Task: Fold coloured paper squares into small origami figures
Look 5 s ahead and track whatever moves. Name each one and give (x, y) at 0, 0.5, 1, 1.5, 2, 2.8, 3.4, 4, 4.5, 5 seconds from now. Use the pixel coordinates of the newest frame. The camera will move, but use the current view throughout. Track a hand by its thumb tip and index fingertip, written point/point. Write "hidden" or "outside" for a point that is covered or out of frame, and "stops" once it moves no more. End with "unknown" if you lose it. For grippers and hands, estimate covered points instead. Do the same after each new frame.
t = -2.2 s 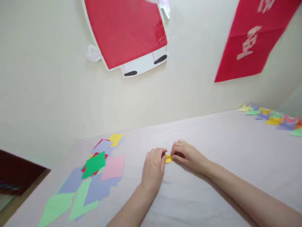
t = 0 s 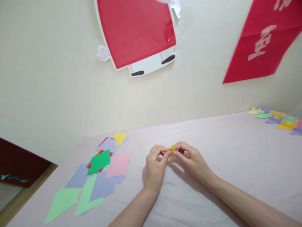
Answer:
yellow origami figure: (172, 150) (172, 153) (174, 156) (172, 154) (171, 155) (170, 154) (173, 153) (174, 155) (174, 155) (176, 151)
right hand: (172, 151)/(172, 155) (173, 151)/(174, 154) (174, 149)/(175, 153) (173, 151)/(175, 154) (174, 151)/(175, 154) (172, 152)/(175, 158) (173, 152)/(175, 156) (172, 153)/(175, 159) (173, 153)/(175, 159) (173, 151)/(179, 157)

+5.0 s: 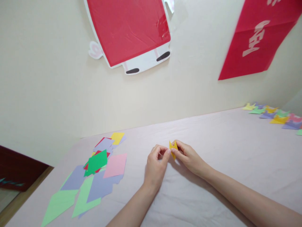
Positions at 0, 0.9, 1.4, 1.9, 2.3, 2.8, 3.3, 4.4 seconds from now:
left hand: (169, 150)/(170, 154) (171, 153)/(170, 154) (167, 151)/(168, 155) (172, 154)/(173, 163) (173, 152)/(172, 156) (174, 155)/(174, 160) (169, 152)/(167, 152) (168, 149)/(169, 154)
right hand: (170, 149)/(176, 155) (171, 148)/(174, 153) (170, 150)/(173, 154) (171, 148)/(173, 151) (171, 147)/(174, 151) (172, 145)/(174, 149) (172, 145)/(173, 148) (171, 151)/(168, 151)

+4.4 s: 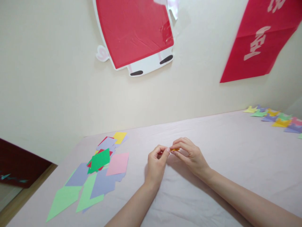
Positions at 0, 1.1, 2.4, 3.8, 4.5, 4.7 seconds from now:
right hand: (172, 150)/(170, 151) (173, 148)/(174, 152) (172, 146)/(175, 151) (172, 148)/(177, 147) (171, 148)/(173, 149) (171, 149)/(174, 150)

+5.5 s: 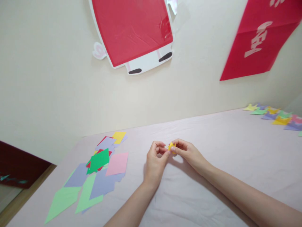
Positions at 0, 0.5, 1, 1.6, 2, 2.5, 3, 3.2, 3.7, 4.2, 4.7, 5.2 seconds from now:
yellow origami figure: (171, 146) (172, 150) (173, 152) (175, 154) (172, 152) (172, 151) (173, 148) (173, 148) (174, 150) (173, 150) (173, 149) (176, 153)
left hand: (170, 150)/(164, 147) (176, 153)/(175, 158) (176, 154)/(173, 162) (179, 158)/(174, 165) (176, 154)/(172, 163) (175, 154)/(172, 154) (169, 148)/(170, 152) (169, 148)/(169, 152) (170, 149)/(170, 151) (169, 149)/(170, 152) (173, 151)/(172, 155) (174, 154)/(174, 158)
right hand: (170, 149)/(171, 147) (172, 148)/(176, 151) (172, 146)/(176, 152) (173, 145)/(178, 150) (171, 150)/(173, 151) (172, 148)/(173, 150) (172, 148)/(172, 150) (172, 149)/(172, 151) (172, 149)/(173, 151) (172, 148)/(172, 150) (172, 148)/(173, 150) (174, 148)/(179, 152)

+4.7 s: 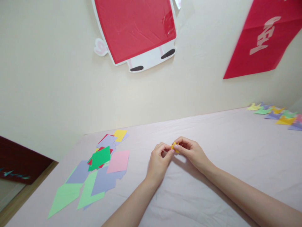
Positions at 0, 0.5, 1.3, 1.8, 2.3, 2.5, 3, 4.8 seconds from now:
left hand: (174, 150)/(173, 154) (176, 152)/(175, 156) (170, 148)/(170, 152) (172, 150)/(171, 153) (172, 149)/(173, 150) (172, 149)/(173, 148) (172, 151)/(171, 143) (170, 149)/(173, 149)
right hand: (174, 146)/(175, 148) (175, 146)/(180, 151) (173, 147)/(178, 153) (176, 144)/(176, 147) (176, 142)/(174, 148) (174, 145)/(173, 148) (173, 147)/(174, 151) unknown

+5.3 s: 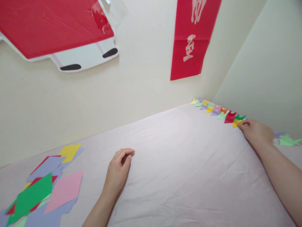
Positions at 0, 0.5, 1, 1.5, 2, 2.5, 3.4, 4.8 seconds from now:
lavender paper square: (42, 218) (42, 218) (42, 218) (42, 218) (42, 218) (42, 218) (42, 218) (111, 166)
left hand: (130, 155)/(134, 154) (129, 157)/(134, 154) (125, 159)/(131, 155) (32, 214)/(21, 216) (41, 223)/(28, 223) (38, 224)/(30, 221) (43, 225)/(33, 222) (103, 176)/(109, 167)
right hand: (238, 124)/(242, 124) (229, 119)/(235, 115) (140, 165)/(135, 160) (140, 161)/(137, 158) (141, 161)/(137, 158) (141, 160)/(138, 158) (142, 160)/(137, 160) (139, 168)/(131, 160)

